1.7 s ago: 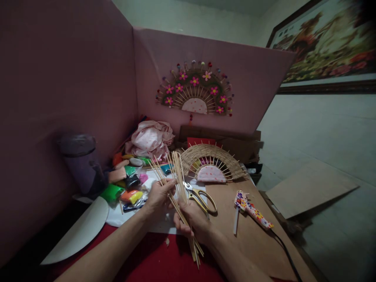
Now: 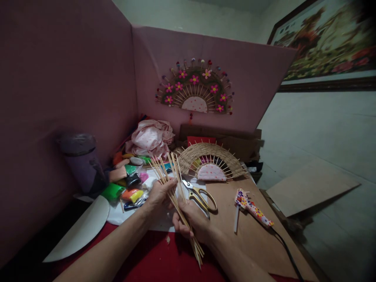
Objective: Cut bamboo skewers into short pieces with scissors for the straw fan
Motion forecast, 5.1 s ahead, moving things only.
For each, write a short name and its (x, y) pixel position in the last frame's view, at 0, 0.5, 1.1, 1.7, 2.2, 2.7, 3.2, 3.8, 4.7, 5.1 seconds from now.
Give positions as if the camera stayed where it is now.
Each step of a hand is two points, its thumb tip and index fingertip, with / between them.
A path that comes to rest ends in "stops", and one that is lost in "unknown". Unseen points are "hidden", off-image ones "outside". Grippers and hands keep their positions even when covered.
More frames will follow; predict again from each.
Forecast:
bundle of bamboo skewers: (180, 207) (180, 207) (180, 207) (180, 208) (179, 208) (179, 209) (179, 209) (192, 200) stops
left hand: (179, 177)/(174, 184) (178, 178)/(174, 184) (179, 178)/(175, 185) (180, 180)/(176, 184) (179, 179)/(173, 186) (178, 179)/(173, 186) (180, 179)/(176, 182) (165, 161)/(166, 163) (161, 160)/(161, 161) (158, 159)/(158, 159)
right hand: (180, 193)/(166, 205) (181, 191)/(166, 204) (180, 192)/(167, 203) (178, 194)/(175, 224) (179, 193)/(174, 224) (182, 191)/(173, 226) (180, 193)/(174, 224) (193, 184)/(186, 199) stops

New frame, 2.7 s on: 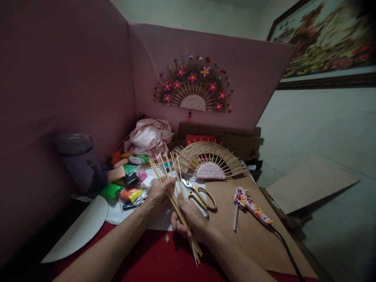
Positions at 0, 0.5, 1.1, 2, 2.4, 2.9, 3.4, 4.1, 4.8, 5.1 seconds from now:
bundle of bamboo skewers: (178, 208) (177, 208) (191, 198) (191, 197) (191, 196) (190, 197) (192, 198) (191, 192) (198, 175) (200, 175)
small bunch of bamboo skewers: hidden hidden hidden (164, 160) (162, 157) (162, 141) (170, 149) (187, 166) hidden hidden
green clay packet: (110, 192) (110, 192) (110, 192) (110, 192) (110, 192) (110, 192) (110, 192) (110, 192) (111, 191) (117, 186)
left hand: (176, 178)/(172, 185) (178, 178)/(175, 181) (164, 160)/(164, 163) (160, 159)/(160, 160) (156, 158)/(157, 158) (150, 153)/(148, 151) unknown
right hand: (180, 190)/(172, 225) (179, 192)/(172, 223) (191, 183)/(185, 198) (191, 183)/(184, 197) (191, 184)/(183, 197) (189, 184)/(183, 197) (192, 182)/(186, 195) (187, 190)/(185, 204) (184, 195)/(183, 200) (185, 193)/(184, 200)

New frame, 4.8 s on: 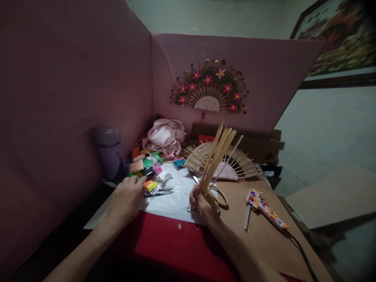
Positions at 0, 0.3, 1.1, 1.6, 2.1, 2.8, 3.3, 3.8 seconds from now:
green clay packet: (135, 177) (139, 174) (151, 154) stops
yellow clay packet: (152, 186) (155, 184) (170, 165) (171, 157) (171, 157) hidden hidden hidden
left hand: (148, 188)/(147, 178) (152, 190)/(153, 172) (163, 166)/(167, 164) (166, 165)/(172, 161) (169, 168)/(172, 167) (171, 150)/(169, 152) (184, 151)/(181, 149) (164, 163)/(164, 164)
right hand: (196, 188)/(194, 193) (197, 185)/(196, 193) (198, 185)/(196, 193) stops

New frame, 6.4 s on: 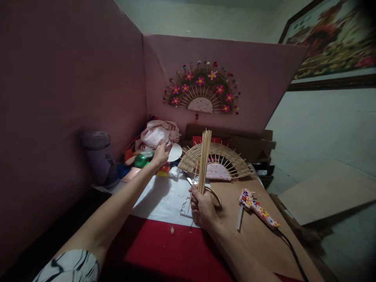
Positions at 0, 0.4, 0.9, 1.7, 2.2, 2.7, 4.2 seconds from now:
green clay packet: (140, 161) (140, 161) (156, 164) (159, 164) stops
peach clay packet: (132, 174) (133, 170) (133, 166) (139, 165) (142, 164) (147, 164) (146, 165)
left hand: (169, 156)/(170, 149) (141, 171)/(140, 165) (152, 162)/(151, 162) (152, 166)/(149, 156) (153, 167)/(150, 157) (151, 171)/(149, 165) (191, 175)/(187, 178)

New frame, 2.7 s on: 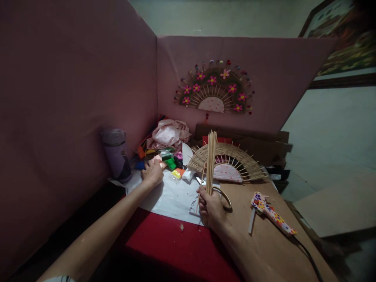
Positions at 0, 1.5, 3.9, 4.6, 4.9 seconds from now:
bundle of bamboo skewers: (210, 172) (218, 173) (178, 176) (179, 177) (181, 187)
short bamboo stick: hidden (197, 181) hidden (168, 163) (173, 165)
left hand: (161, 168)/(159, 162) (202, 173)/(197, 176) unknown
right hand: (200, 183)/(200, 191) (205, 180)/(202, 188) (182, 180)/(186, 178) (188, 182)/(188, 187) (186, 177)/(187, 183)

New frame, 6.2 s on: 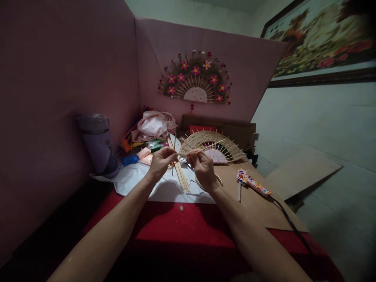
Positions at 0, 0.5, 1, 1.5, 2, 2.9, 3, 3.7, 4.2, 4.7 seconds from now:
bundle of bamboo skewers: (179, 168) (179, 168) (179, 168) (179, 168) (179, 168) (175, 160) (175, 160) (177, 165) (180, 169) (180, 169)
short bamboo stick: (174, 154) (176, 157) (175, 156) (180, 161) (180, 163) (168, 155) (168, 155) (166, 147) (167, 147) (169, 150)
single long bamboo skewer: (201, 150) (185, 137) (196, 135) (200, 136) (196, 131) (164, 125) (163, 127) (161, 131) (161, 128) (163, 126)
left hand: (179, 153)/(176, 155) (181, 157)/(177, 158) (181, 156)/(177, 156) (185, 161)/(182, 160) (187, 167)/(183, 165) (175, 152)/(171, 154) (173, 151)/(170, 154) (175, 150)/(172, 153) stops
right hand: (194, 151)/(190, 157) (178, 157)/(179, 163) (185, 156)/(185, 163) (187, 157)/(187, 164) (183, 159)/(185, 165) (178, 178)/(178, 180) (177, 177)/(177, 178) (174, 177)/(176, 175) (181, 212)/(184, 214) (186, 249)/(187, 251)

